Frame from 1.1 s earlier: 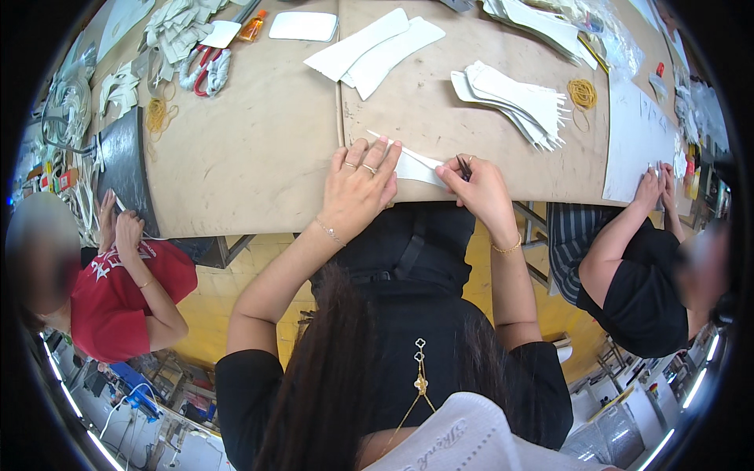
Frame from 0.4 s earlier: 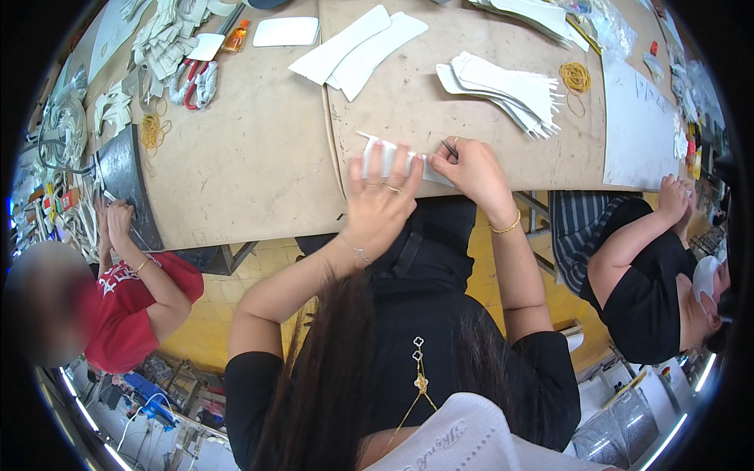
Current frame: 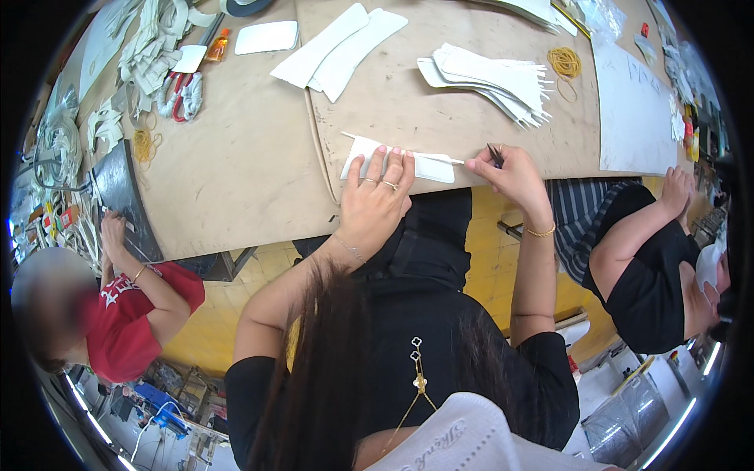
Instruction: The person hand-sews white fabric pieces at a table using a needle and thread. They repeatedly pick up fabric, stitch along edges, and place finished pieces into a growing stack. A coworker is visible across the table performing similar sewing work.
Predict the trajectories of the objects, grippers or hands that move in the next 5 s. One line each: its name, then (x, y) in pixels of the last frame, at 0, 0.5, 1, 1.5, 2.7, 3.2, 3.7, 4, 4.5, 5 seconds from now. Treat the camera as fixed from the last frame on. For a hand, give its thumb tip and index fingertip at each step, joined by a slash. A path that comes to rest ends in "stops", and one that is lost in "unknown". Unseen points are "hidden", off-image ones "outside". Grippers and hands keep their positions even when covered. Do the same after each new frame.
white fabric piece: (395, 164) (396, 164) (397, 162) (397, 162) (393, 172) (390, 172) (390, 172) (377, 155) (382, 157) (377, 151)
small black thread snips: (495, 155) (487, 150) hidden hidden hidden (400, 172) (396, 172) (392, 149) hidden hidden
left hand: (400, 196)/(410, 155) (411, 191)/(433, 157) (417, 190)/(438, 155) (420, 181)/(446, 157) (379, 140)/(381, 118) (379, 138)/(381, 117) (369, 129)/(388, 112) (351, 143)/(373, 112) (358, 155)/(382, 132) (373, 176)/(396, 151)
right hand: (466, 163)/(480, 171) (464, 158)/(477, 163) (459, 202)/(455, 180) (457, 204)/(448, 180) (407, 141)/(402, 129) (405, 169)/(394, 145) (401, 167)/(393, 143) (394, 152)/(383, 133) (421, 199)/(409, 179) (428, 198)/(414, 176)

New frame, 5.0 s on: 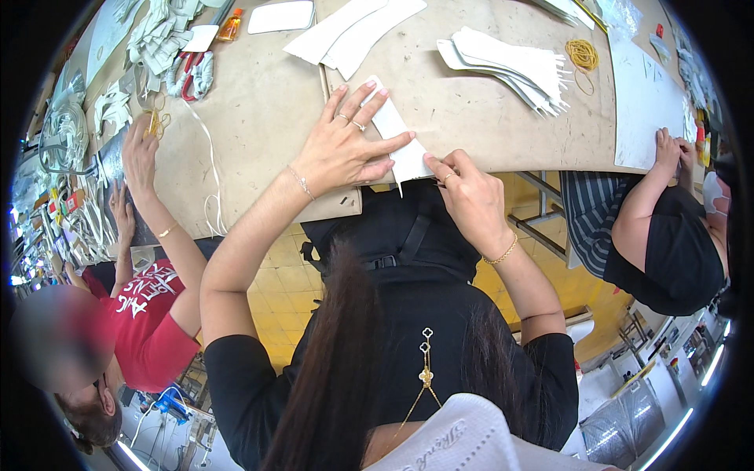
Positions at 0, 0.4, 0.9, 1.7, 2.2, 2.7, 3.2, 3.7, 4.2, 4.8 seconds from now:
white fabric piece: (394, 132) (377, 110) (381, 111) (374, 184) (431, 125) (506, 42) stops
small black thread snips: hidden hidden hidden (438, 190) (515, 175) (565, 108) hidden hidden hidden hidden
long thin white tape: hidden hidden hidden (424, 180) (468, 165) (527, 147) (442, 151) (406, 125) (439, 201) (418, 202)
left hand: (387, 158)/(412, 133) (391, 161)/(411, 134) (401, 162)/(423, 140) (404, 182)/(394, 177) (475, 121)/(464, 111) (513, 146)/(519, 134) (320, 80)/(334, 82) (337, 85)/(350, 86) (237, 36)/(246, 33) (89, 47)/(95, 45)
right hand: (444, 183)/(429, 159) (451, 170)/(432, 149) (454, 181)/(440, 159) (437, 195)/(438, 163) (502, 175)/(506, 147) (564, 119)/(553, 71) (509, 172)/(509, 172) (415, 165)/(428, 157) (518, 301)/(519, 294) (547, 314)/(554, 305)

